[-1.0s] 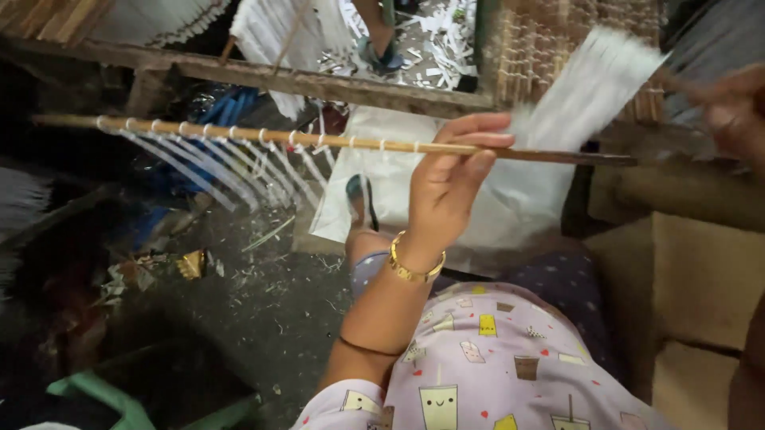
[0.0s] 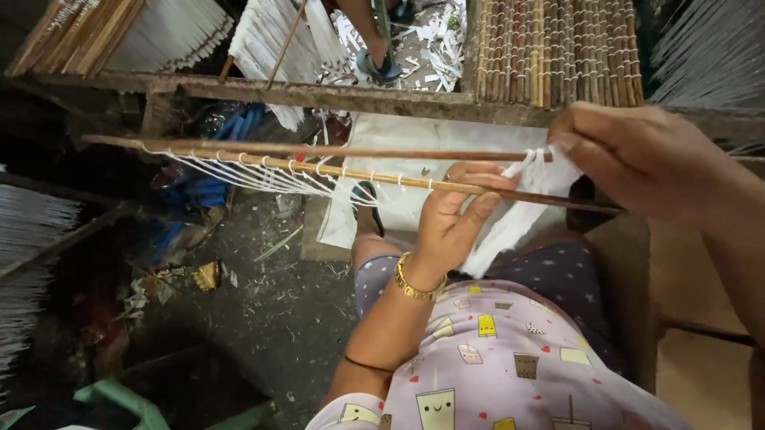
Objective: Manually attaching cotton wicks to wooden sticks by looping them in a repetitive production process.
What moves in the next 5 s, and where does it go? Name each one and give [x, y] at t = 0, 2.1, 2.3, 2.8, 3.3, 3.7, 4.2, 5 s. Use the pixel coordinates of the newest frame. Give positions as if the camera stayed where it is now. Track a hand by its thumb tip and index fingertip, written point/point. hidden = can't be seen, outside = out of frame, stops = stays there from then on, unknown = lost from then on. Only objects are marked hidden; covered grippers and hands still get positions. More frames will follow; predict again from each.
wooden stick with spaced wicks: [353, 174] [254, 213] [275, 217] [325, 188] [351, 181] [336, 183] [345, 193] [322, 169]
wooden stick with white wick bundle: [502, 156] hidden [615, 48] [540, 60] [556, 56] stops
single looped cotton wick: hidden [353, 183] [374, 187] [446, 183] [495, 189] [520, 206] [529, 205] [511, 205]
left hand: [491, 194]/[509, 186] [328, 216]/[351, 207] [352, 222]/[372, 213] [429, 212]/[445, 207] [458, 211]/[476, 205] [426, 196]/[447, 187] [431, 193]/[450, 185] [514, 210]/[515, 190]

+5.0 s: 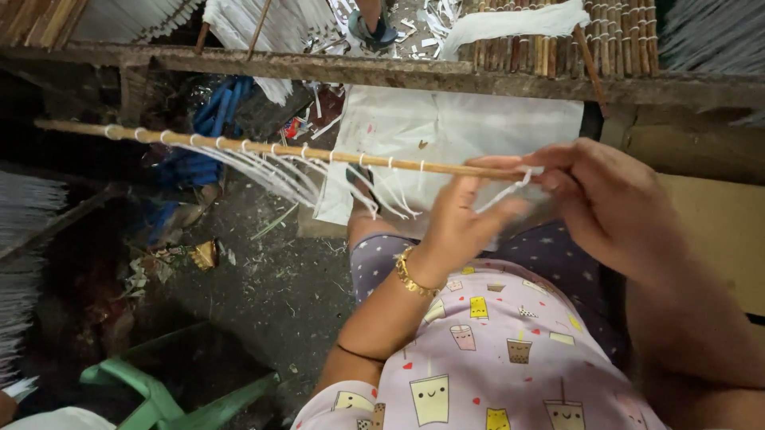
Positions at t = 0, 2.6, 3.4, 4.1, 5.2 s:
wooden stick with white wick bundle: [562, 19] [562, 19] [562, 19] [562, 19] [429, 166]
left hand: [514, 195]/[516, 172] [430, 227]/[434, 233] [427, 231]/[428, 239] [433, 231]/[433, 237] [430, 204]/[414, 159]
right hand: [550, 177]/[532, 161] outside outside [590, 89]/[609, 66] [528, 193]/[516, 186]

